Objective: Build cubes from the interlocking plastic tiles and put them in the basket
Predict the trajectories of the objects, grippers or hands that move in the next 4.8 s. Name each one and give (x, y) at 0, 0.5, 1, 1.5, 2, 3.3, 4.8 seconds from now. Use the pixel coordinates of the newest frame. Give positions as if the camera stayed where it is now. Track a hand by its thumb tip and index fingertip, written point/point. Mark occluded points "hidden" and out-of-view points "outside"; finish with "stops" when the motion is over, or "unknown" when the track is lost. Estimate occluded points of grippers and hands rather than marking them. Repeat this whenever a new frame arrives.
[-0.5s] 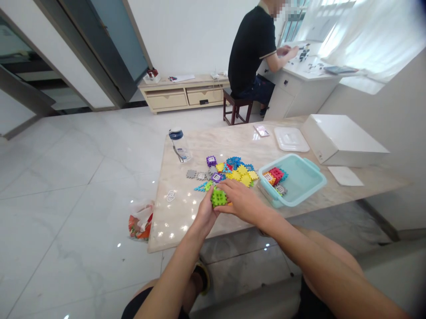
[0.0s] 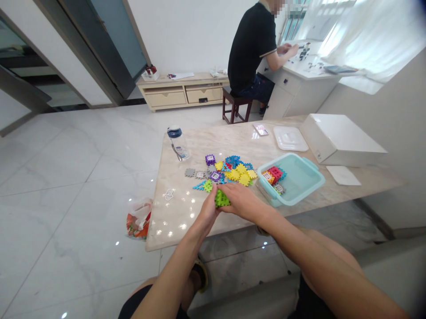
green interlocking tile cube: (222, 198) (226, 194) (224, 192) (223, 193) (223, 193) (223, 191) (219, 189)
left hand: (219, 183)/(225, 187) (222, 188)/(229, 192) (223, 188)/(230, 193) (223, 189)/(230, 194) (222, 188)/(231, 195) (223, 189)/(231, 196) (224, 192)/(217, 199)
right hand: (221, 209)/(215, 192) (223, 205)/(216, 186) (221, 205)/(216, 181) (221, 206)/(216, 184) (220, 205)/(216, 186) (219, 203)/(216, 182) (231, 195)/(224, 184)

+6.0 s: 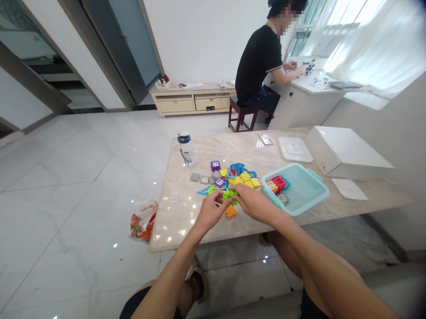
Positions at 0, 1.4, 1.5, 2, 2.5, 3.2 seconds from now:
left hand: (233, 199)/(227, 201) (223, 190)/(228, 194) (223, 192)/(227, 194) (223, 192)/(226, 197) (235, 200)/(226, 204) (228, 199)/(221, 205)
right hand: (234, 197)/(228, 192) (226, 206)/(222, 188) (225, 206)/(221, 188) (222, 208)/(219, 189) (230, 201)/(224, 191) (228, 197)/(224, 188)

